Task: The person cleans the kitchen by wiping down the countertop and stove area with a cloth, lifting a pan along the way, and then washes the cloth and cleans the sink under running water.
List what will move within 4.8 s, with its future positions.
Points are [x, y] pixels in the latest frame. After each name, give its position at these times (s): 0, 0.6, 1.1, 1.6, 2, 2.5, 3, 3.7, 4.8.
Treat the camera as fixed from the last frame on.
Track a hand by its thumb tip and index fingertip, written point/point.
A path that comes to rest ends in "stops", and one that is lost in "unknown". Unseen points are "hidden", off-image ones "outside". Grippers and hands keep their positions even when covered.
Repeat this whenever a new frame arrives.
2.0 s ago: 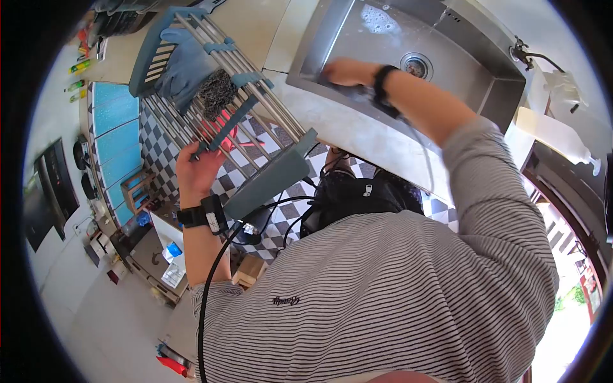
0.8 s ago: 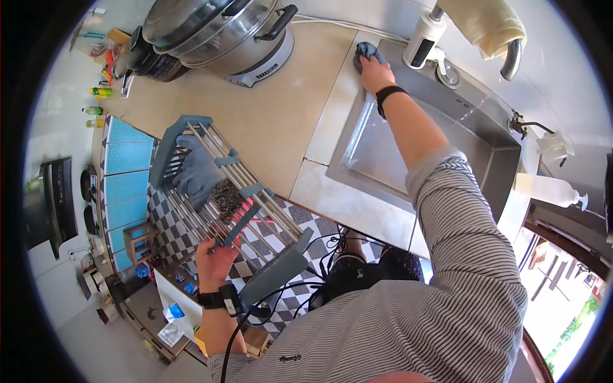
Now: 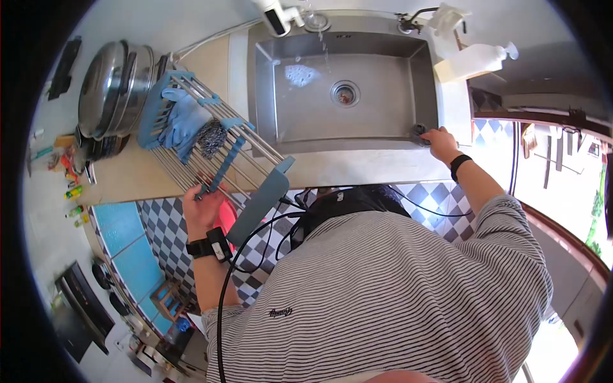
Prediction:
blue and steel dish rack with gloves and scourer: [216, 149] [281, 126] [378, 113] [401, 87] [399, 86] [399, 90] [394, 91] [402, 90] [401, 72]
dark grey cloth: [420, 134] [380, 130] [450, 143] [459, 156] [458, 158] [452, 156] [423, 123] [421, 120] [331, 60]
left hand: [198, 184]/[203, 173] [238, 148]/[251, 146] [337, 118]/[342, 120] [375, 89]/[372, 88] [370, 91]/[368, 87] [376, 90]/[375, 87] [377, 93]/[375, 94] [378, 86]/[356, 82] [294, 36]/[301, 21]
right hand: [434, 140]/[422, 135] [394, 136]/[381, 122] [456, 153]/[453, 133] [464, 169]/[466, 147] [464, 172]/[465, 151] [457, 171]/[458, 149] [419, 132]/[417, 131] [430, 127]/[422, 123] [341, 53]/[340, 38]

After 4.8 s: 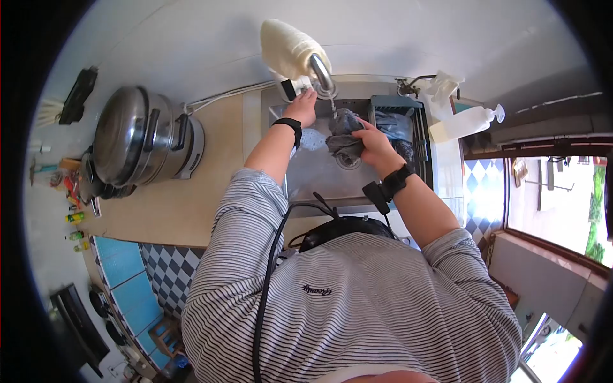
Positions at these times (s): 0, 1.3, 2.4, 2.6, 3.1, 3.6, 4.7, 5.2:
dark grey cloth: [345, 135] [335, 136] [332, 134] [333, 129] [333, 132] [337, 132] [326, 129] [321, 119]
left hand: [309, 106]/[315, 89] [325, 135]/[320, 122] [327, 121]/[336, 124] [319, 118]/[321, 125] [333, 115]/[338, 115] [332, 110]/[334, 108] [326, 107]/[323, 106] [321, 101]/[317, 101]
right hand: [354, 131]/[352, 113] [340, 132]/[346, 115] [344, 108]/[333, 115] [342, 106]/[340, 110] [336, 115]/[343, 118] [344, 116]/[337, 123] [332, 111]/[334, 113] [333, 99]/[326, 109]

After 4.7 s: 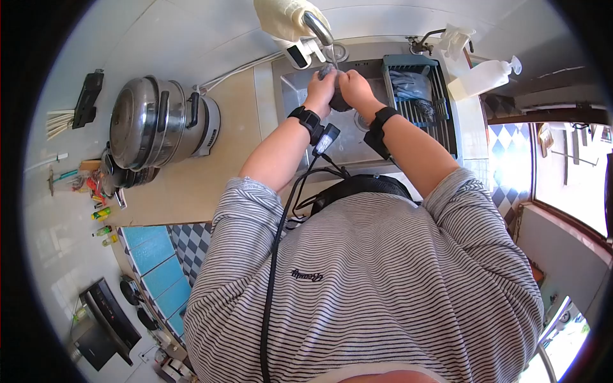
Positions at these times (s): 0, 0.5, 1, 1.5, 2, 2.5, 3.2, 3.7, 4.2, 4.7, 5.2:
dark grey cloth: [336, 89] [329, 79] [334, 83] [334, 80] [325, 77] [333, 76] [320, 83] [319, 74] [329, 76] [331, 84] [338, 82]
left hand: [334, 67]/[331, 67] [326, 60]/[324, 62] [332, 60]/[340, 68] [335, 65]/[331, 65] [314, 57]/[318, 60] [312, 53]/[323, 58] [315, 78]/[317, 67] [315, 68]/[314, 59] [328, 71]/[328, 61] [323, 65]/[336, 77] [331, 65]/[331, 69]
right hand: [340, 70]/[343, 73] [339, 57]/[334, 69] [337, 68]/[338, 63] [336, 75]/[335, 79] [334, 74]/[334, 77] [345, 79]/[353, 62] [341, 90]/[338, 72] [342, 70]/[340, 73] [339, 70]/[339, 77] [328, 73]/[336, 75] [339, 69]/[352, 71]

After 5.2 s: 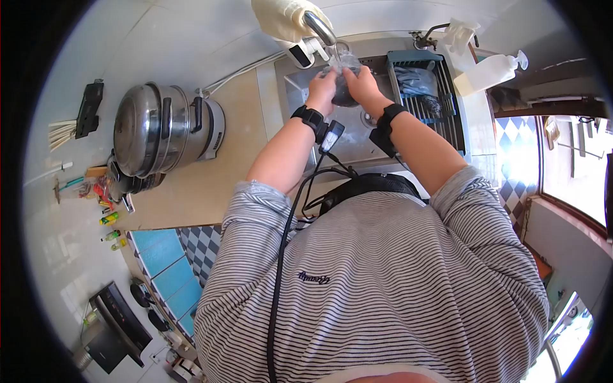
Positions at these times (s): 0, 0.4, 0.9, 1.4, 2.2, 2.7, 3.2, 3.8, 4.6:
left hand: [335, 64]/[335, 68] [341, 70]/[335, 68] [329, 61]/[339, 71] [328, 58]/[325, 60] [323, 61]/[328, 62] [333, 60]/[333, 62] [331, 64]/[317, 57] [331, 58]/[329, 62] [329, 62]/[329, 62]
right hand: [343, 68]/[356, 69] [344, 66]/[344, 75] [335, 83]/[339, 72] [335, 62]/[339, 82] [346, 82]/[335, 70] [339, 63]/[340, 71] [338, 66]/[339, 71] [326, 80]/[340, 66] [346, 69]/[345, 76]

